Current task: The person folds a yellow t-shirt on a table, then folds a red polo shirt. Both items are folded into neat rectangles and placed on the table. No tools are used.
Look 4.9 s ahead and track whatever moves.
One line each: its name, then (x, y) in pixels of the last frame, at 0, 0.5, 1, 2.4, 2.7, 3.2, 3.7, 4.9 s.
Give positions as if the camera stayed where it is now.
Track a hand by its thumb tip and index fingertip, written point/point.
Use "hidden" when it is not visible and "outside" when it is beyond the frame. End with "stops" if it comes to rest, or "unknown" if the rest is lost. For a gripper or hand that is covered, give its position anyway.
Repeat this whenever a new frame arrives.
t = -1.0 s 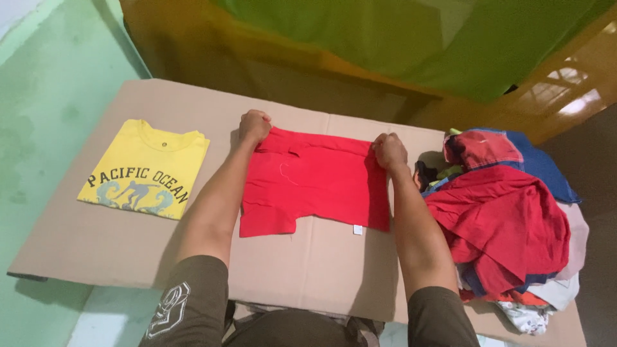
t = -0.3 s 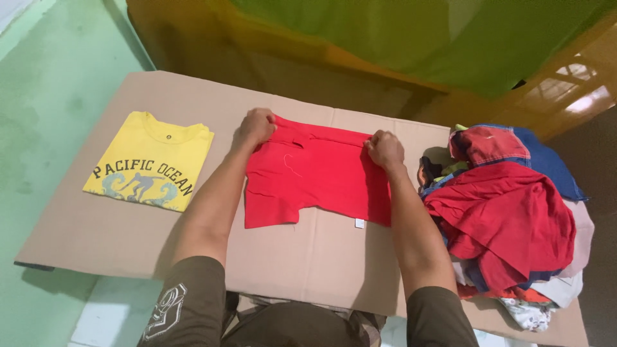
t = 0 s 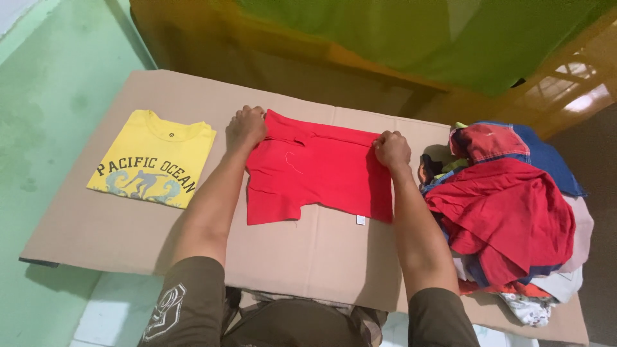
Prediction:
left hand: (261, 121)/(262, 116) (260, 122)/(262, 120) (285, 129)/(279, 118) (314, 158)/(307, 139) (313, 162)/(306, 140) (303, 216)/(308, 201) (300, 201)/(304, 196) (272, 148)/(281, 153)
right hand: (376, 143)/(380, 143) (362, 141)/(376, 132) (360, 141)/(376, 131) (328, 163)/(337, 156) (334, 164)/(345, 157) (326, 202)/(329, 194) (327, 200)/(324, 194) (385, 183)/(377, 179)

